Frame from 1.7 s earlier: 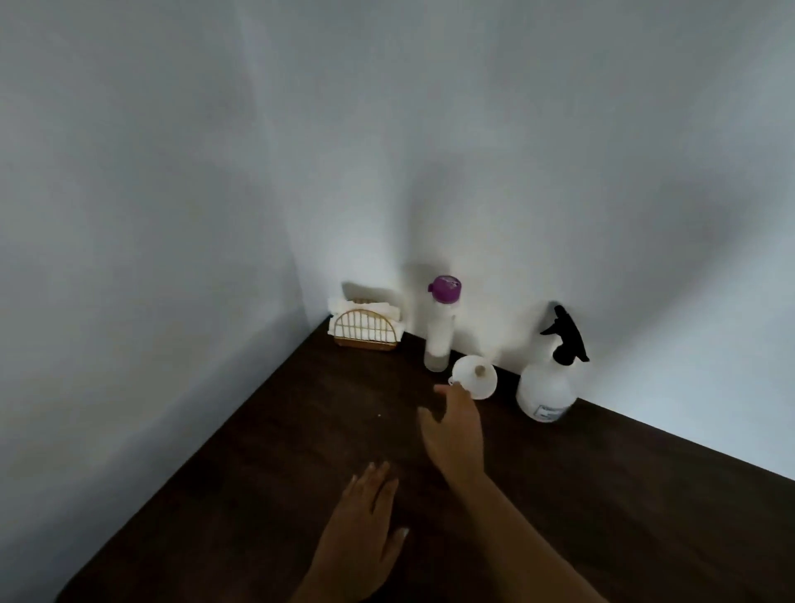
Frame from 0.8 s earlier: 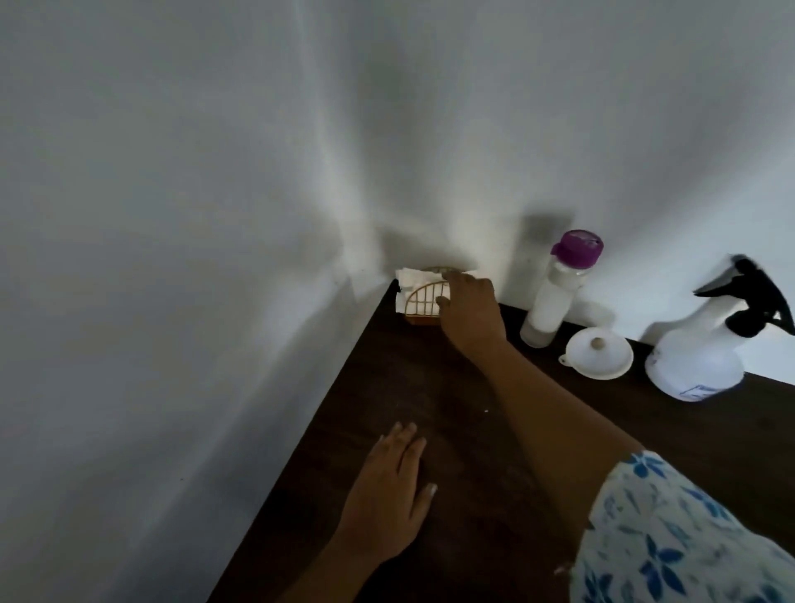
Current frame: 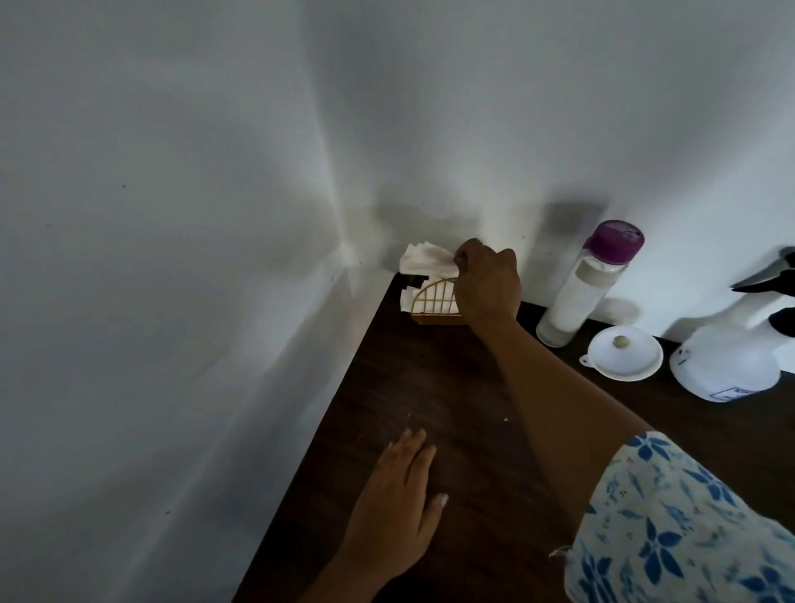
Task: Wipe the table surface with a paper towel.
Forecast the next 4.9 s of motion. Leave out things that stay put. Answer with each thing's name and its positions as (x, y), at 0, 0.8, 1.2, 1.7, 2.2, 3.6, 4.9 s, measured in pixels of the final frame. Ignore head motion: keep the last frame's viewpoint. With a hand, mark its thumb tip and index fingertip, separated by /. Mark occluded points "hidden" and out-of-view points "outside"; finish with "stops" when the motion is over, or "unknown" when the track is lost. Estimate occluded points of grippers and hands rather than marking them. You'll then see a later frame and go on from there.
white paper towel: (437, 261) (485, 270) (509, 438) (541, 563) (486, 602) (433, 514) (443, 440)
left hand: (449, 493)/(437, 441) (493, 491)/(468, 430) (561, 528)/(512, 469) outside outside outside/(343, 597) outside/(328, 571)
right hand: (472, 260)/(463, 256) (500, 286)/(506, 279) (541, 460)/(535, 426) (600, 590)/(581, 597) outside outside/(386, 550) (436, 494)/(437, 428)

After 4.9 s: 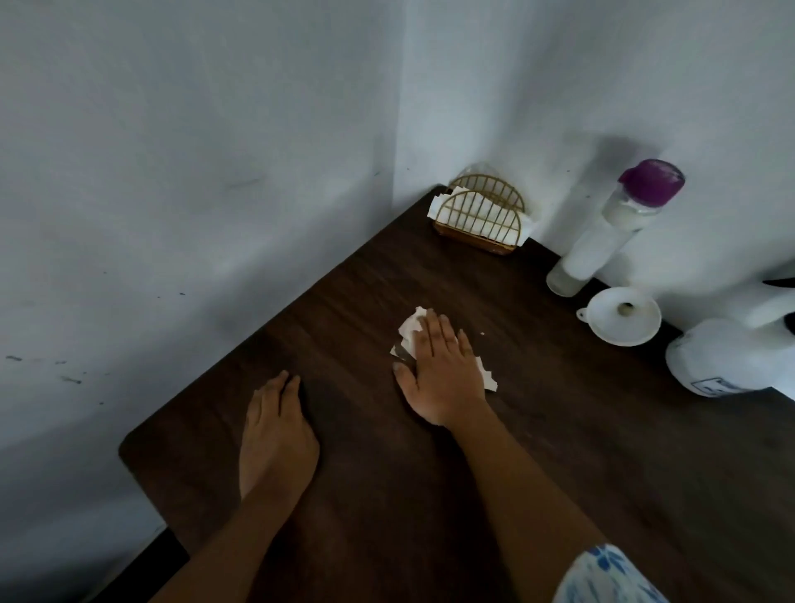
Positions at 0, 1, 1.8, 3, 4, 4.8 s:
white paper towel: (422, 338) (449, 326) (468, 316) (437, 341) outside (456, 567)
left hand: (296, 418)/(289, 384) (295, 416)/(289, 382) (295, 421)/(288, 385) (302, 417)/(293, 393) outside/(330, 563) (456, 586)/(432, 529)
right hand: (395, 359)/(419, 315) (404, 357)/(442, 314) (424, 344)/(462, 301) (372, 368)/(435, 330) outside outside/(439, 556)

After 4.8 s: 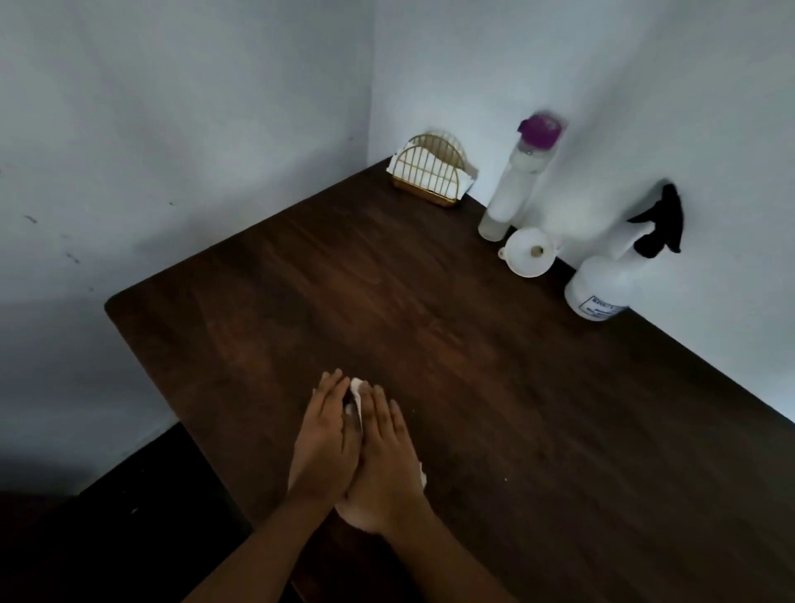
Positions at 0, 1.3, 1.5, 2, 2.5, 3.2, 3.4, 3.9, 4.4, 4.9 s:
white paper towel: (359, 398) (590, 409) (600, 475) (580, 501) (576, 444) (417, 482) (584, 442) (499, 522) (489, 386) (433, 399)
left hand: (353, 400)/(345, 371) (419, 420)/(417, 391) (416, 421)/(417, 391) (407, 432)/(408, 400) (407, 437)/(408, 404) (387, 454)/(388, 421) (378, 463)/(377, 426) (381, 461)/(381, 427) (374, 469)/(374, 435) (371, 468)/(374, 433)
right hand: (320, 468)/(347, 387) (536, 421)/(586, 397) (502, 489)/(550, 477) (477, 452)/(528, 414) (537, 485)/(569, 432) (397, 545)/(419, 473) (552, 468)/(584, 433) (410, 576)/(487, 517) (453, 404)/(488, 379) (369, 455)/(413, 400)

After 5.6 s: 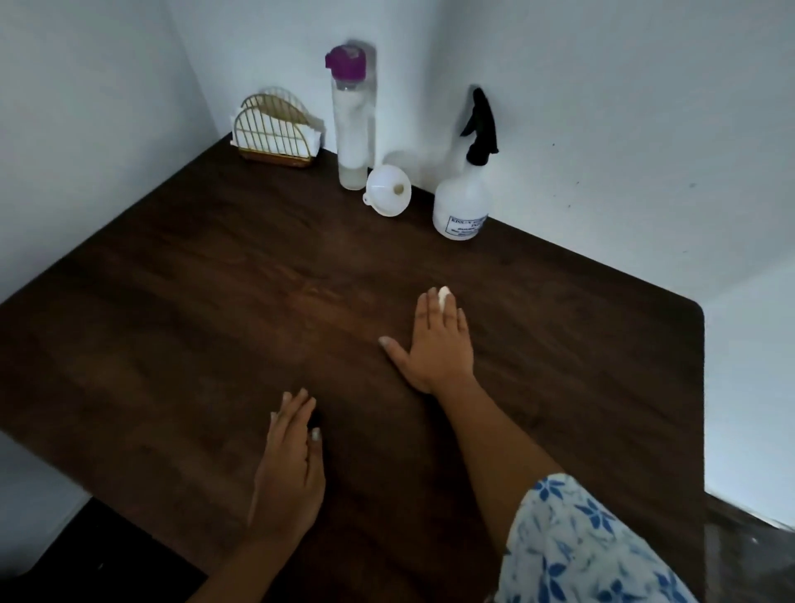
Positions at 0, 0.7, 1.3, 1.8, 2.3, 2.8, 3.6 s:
white paper towel: (443, 297) (468, 449) (515, 453) (550, 524) (703, 586) outside (786, 473)
left hand: (316, 422)/(313, 392) (467, 489)/(450, 449) (469, 528)/(454, 482) (550, 520)/(548, 503) (660, 530)/(681, 530) outside (789, 486)/(756, 442)
right hand: (384, 337)/(425, 293) (439, 548)/(442, 456) (530, 488)/(496, 458) (542, 499)/(522, 488) (694, 556)/(708, 556) outside (794, 484)/(783, 464)

